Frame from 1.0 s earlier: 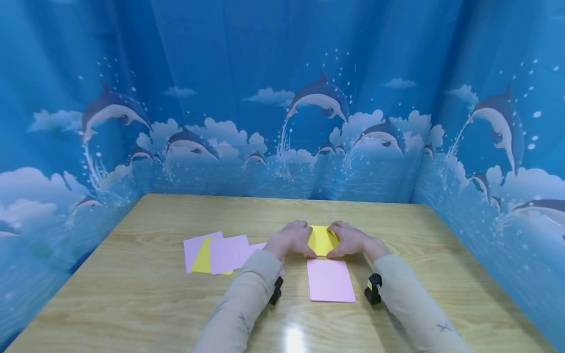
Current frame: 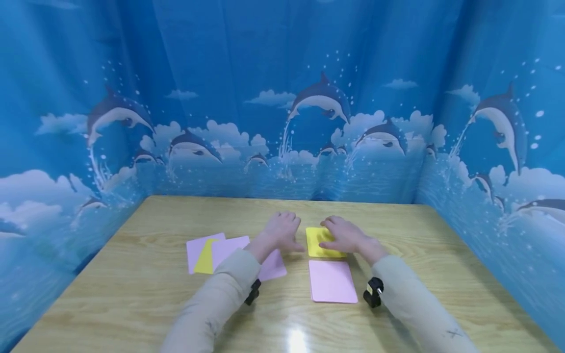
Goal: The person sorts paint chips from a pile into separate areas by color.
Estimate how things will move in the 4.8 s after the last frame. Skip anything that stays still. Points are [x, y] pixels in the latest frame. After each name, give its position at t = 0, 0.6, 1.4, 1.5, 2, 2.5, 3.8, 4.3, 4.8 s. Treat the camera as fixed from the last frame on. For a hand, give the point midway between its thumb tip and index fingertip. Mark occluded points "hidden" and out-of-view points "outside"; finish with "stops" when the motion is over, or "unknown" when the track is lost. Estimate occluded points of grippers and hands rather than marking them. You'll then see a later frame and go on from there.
pink paint chip: [268, 263] [268, 263] [264, 262] [263, 263] [260, 264] [259, 265] [282, 257] [305, 261] [322, 271]
left hand: [301, 235] [275, 247] [250, 264] [249, 266] [249, 269] [250, 269] [274, 264] [298, 268] [316, 280]
right hand: [320, 234] [297, 237] [271, 256] [269, 259] [267, 263] [265, 263] [288, 256] [315, 264] [334, 275]

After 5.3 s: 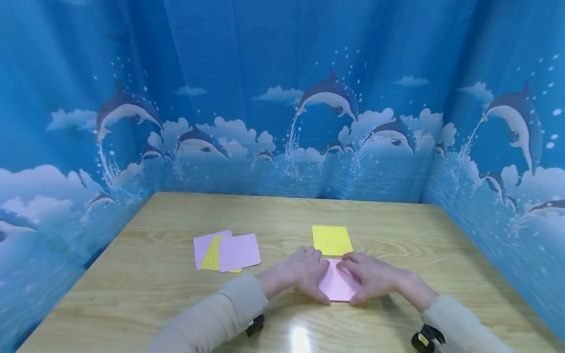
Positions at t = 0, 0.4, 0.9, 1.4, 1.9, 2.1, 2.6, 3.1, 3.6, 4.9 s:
pink paint chip: [239, 252] [239, 252] [239, 252] [239, 252] [239, 252] [239, 252] [239, 252] [239, 254] [238, 255] [261, 250]
left hand: [326, 288] [327, 288] [312, 268] [276, 256] [244, 250] [235, 251] [228, 253] [229, 256] [231, 257] [252, 252]
right hand: [343, 283] [343, 285] [332, 266] [313, 253] [286, 243] [276, 242] [257, 244] [246, 250] [245, 256] [268, 252]

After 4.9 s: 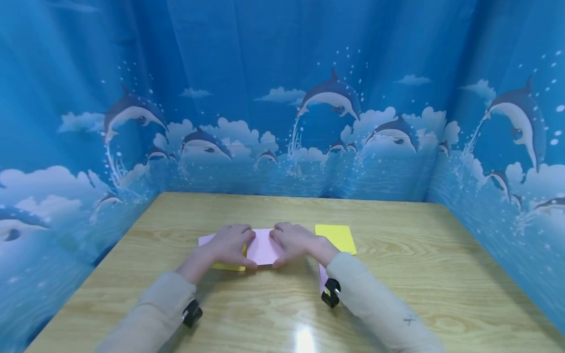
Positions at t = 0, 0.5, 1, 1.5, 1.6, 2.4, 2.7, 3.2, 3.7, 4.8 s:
pink paint chip: [263, 247] [289, 251] [313, 257] [334, 266] [337, 267] [342, 275] stops
left hand: [255, 251] [276, 259] [299, 267] [318, 274] [321, 275] [330, 285] [329, 286] [322, 269] [286, 251] [231, 247]
right hand: [271, 250] [294, 257] [319, 265] [337, 273] [341, 274] [346, 282] [346, 282] [340, 270] [324, 254] [264, 239]

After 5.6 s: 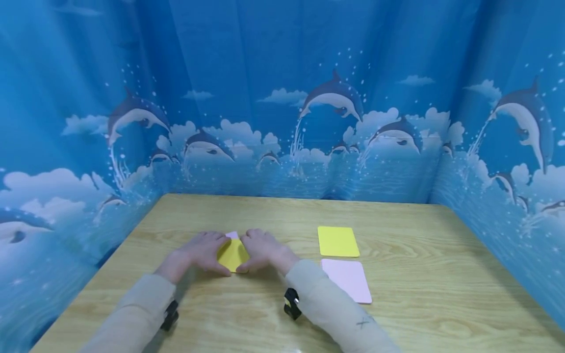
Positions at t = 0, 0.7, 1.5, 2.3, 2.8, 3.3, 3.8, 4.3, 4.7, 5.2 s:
yellow paint chip: [233, 255] [233, 260] [232, 261] [234, 261] [233, 260] [242, 255] [257, 251] [275, 248] [291, 242] [309, 239]
left hand: [229, 256] [230, 259] [230, 259] [230, 259] [230, 259] [236, 257] [249, 255] [267, 253] [279, 247] [297, 243]
right hand: [239, 254] [239, 262] [238, 262] [238, 262] [238, 264] [249, 259] [263, 254] [280, 250] [299, 244] [319, 241]

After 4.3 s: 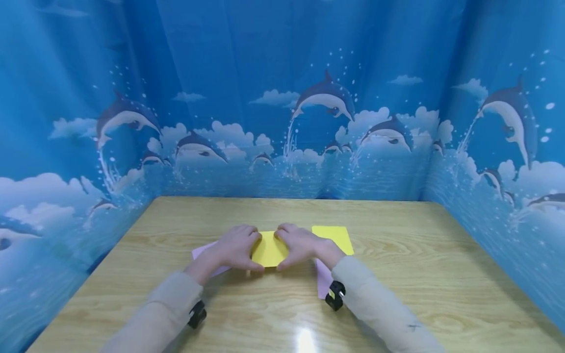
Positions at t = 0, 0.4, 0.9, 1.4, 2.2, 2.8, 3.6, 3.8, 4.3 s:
yellow paint chip: [269, 249] [285, 242] [303, 239] [318, 236] [331, 239] stops
left hand: [261, 254] [274, 247] [291, 243] [308, 239] [323, 242] [324, 244] [313, 236] [305, 235] [283, 235]
right hand: [274, 250] [294, 244] [313, 241] [326, 238] [337, 239] [337, 241] [332, 233] [326, 232] [309, 230]

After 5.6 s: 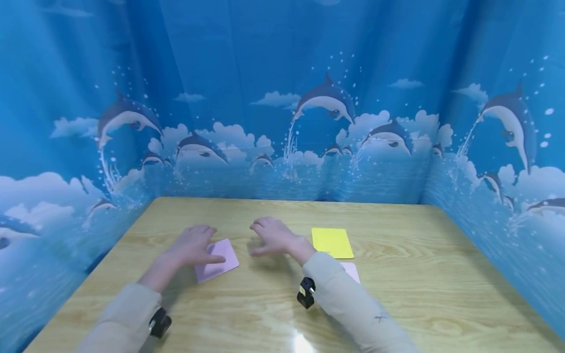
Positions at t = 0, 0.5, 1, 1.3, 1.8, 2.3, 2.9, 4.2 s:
pink paint chip: [216, 261] [216, 261] [211, 261] [209, 260] [210, 262] [215, 263] [217, 265] [256, 254]
left hand: [219, 245] [209, 252] [209, 260] [209, 262] [208, 265] [210, 263] [211, 265] [248, 258]
right hand: [250, 240] [228, 247] [215, 259] [213, 265] [215, 267] [221, 265] [223, 266] [262, 256]

